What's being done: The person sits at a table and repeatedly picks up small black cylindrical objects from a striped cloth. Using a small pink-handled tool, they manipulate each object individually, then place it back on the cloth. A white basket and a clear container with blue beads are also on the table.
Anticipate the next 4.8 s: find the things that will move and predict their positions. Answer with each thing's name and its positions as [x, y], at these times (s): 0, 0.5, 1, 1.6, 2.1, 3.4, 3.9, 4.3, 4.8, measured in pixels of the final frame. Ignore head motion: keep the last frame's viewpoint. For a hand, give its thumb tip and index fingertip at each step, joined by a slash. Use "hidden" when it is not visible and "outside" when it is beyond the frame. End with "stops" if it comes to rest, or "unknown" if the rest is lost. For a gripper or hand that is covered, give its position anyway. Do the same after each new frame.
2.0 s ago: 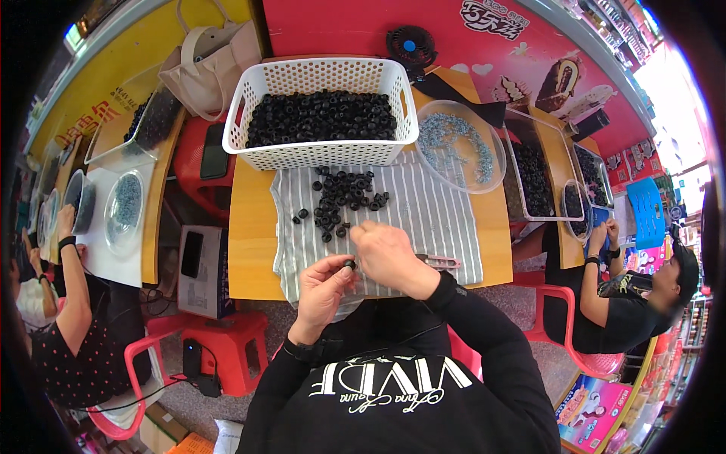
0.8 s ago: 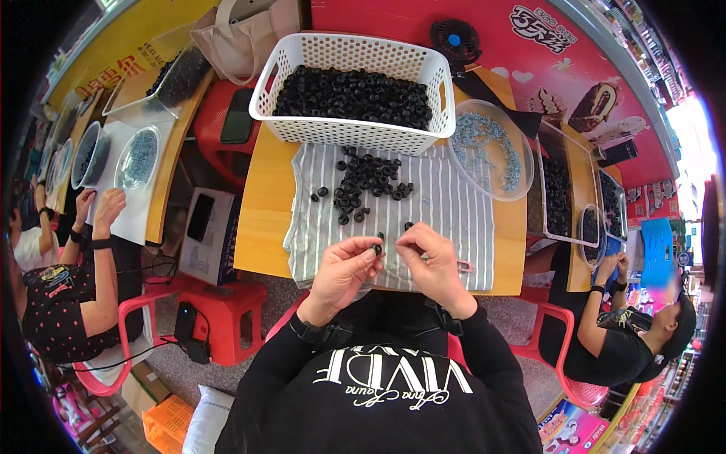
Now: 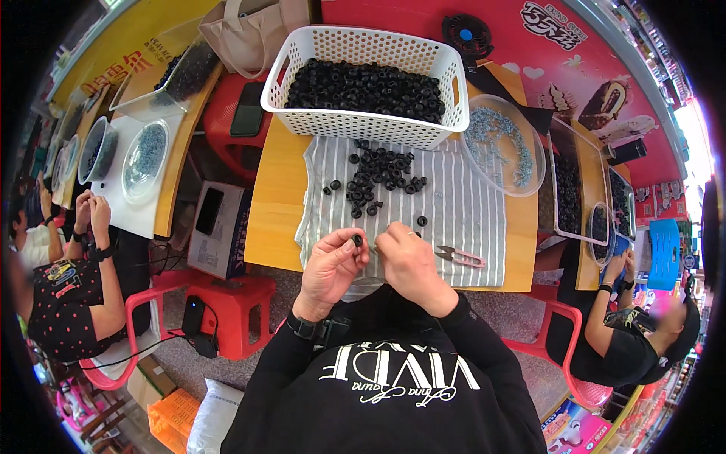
black cylindrical cap: [357, 241] [380, 269] [384, 274] [372, 262] [374, 254] [392, 265] [394, 259] [394, 260] [387, 253]
left hand: [348, 243]/[361, 233] [374, 273]/[382, 261] [379, 280]/[387, 267] [366, 267]/[375, 258] [367, 257]/[377, 246] [386, 267]/[393, 259] [383, 260]/[393, 249] stops
right hand: [385, 250]/[384, 247] [390, 274]/[392, 271] [391, 277]/[395, 274] [393, 249]/[396, 239] [402, 249]/[395, 241] [396, 269]/[400, 268] [408, 266]/[412, 259] [396, 271]/[406, 265] [401, 263]/[401, 256]

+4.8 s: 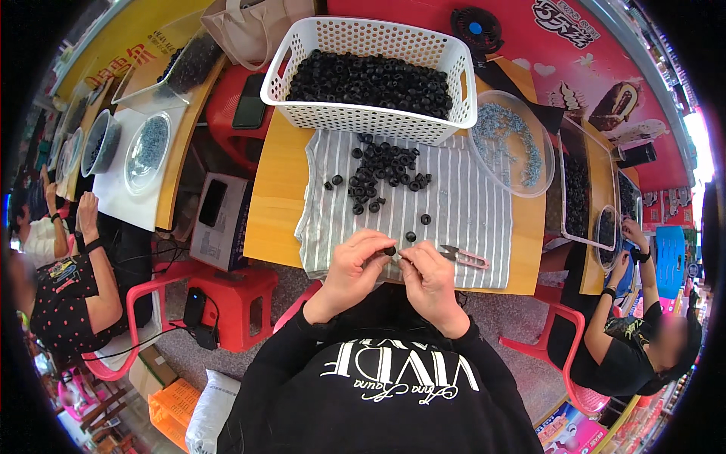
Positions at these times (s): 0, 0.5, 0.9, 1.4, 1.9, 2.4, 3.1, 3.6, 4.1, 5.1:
black cylindrical cap: [425, 219] [425, 219] [425, 219] [425, 219] [425, 219] [425, 219] [425, 219] [425, 219] [425, 219] [405, 247]
left hand: [385, 261]/[393, 244] [385, 262]/[389, 245] [386, 267]/[393, 251] [387, 267]/[395, 250] [389, 270]/[397, 254] [383, 265]/[399, 244] [380, 265]/[393, 247] [389, 288]/[403, 259] [400, 253]/[405, 236] [396, 250]/[406, 233]
right hand: [403, 261]/[403, 255] [404, 257]/[401, 250] [400, 258]/[392, 262] [399, 260]/[393, 268] [399, 262]/[395, 268] [396, 260]/[395, 254] [393, 264]/[392, 254] [389, 295]/[394, 287] [591, 218]/[605, 200] [435, 229]/[435, 216]

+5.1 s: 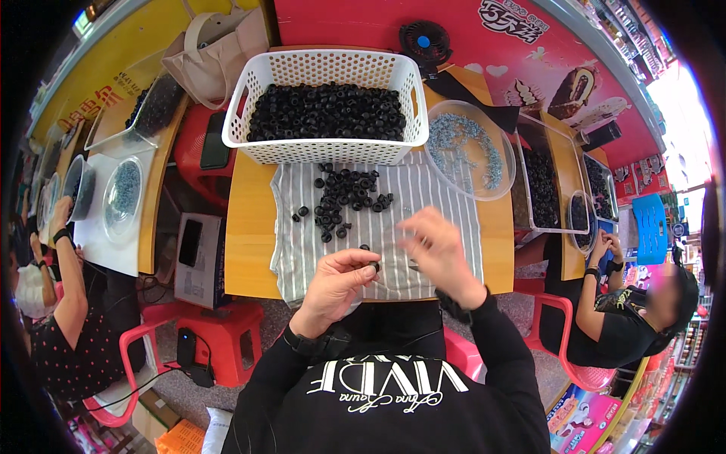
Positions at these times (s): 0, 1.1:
black cylindrical cap: [375, 267] [366, 280]
left hand: [367, 271]/[375, 254] [360, 280]/[367, 268]
right hand: [402, 245]/[400, 233] [375, 279]/[372, 276]

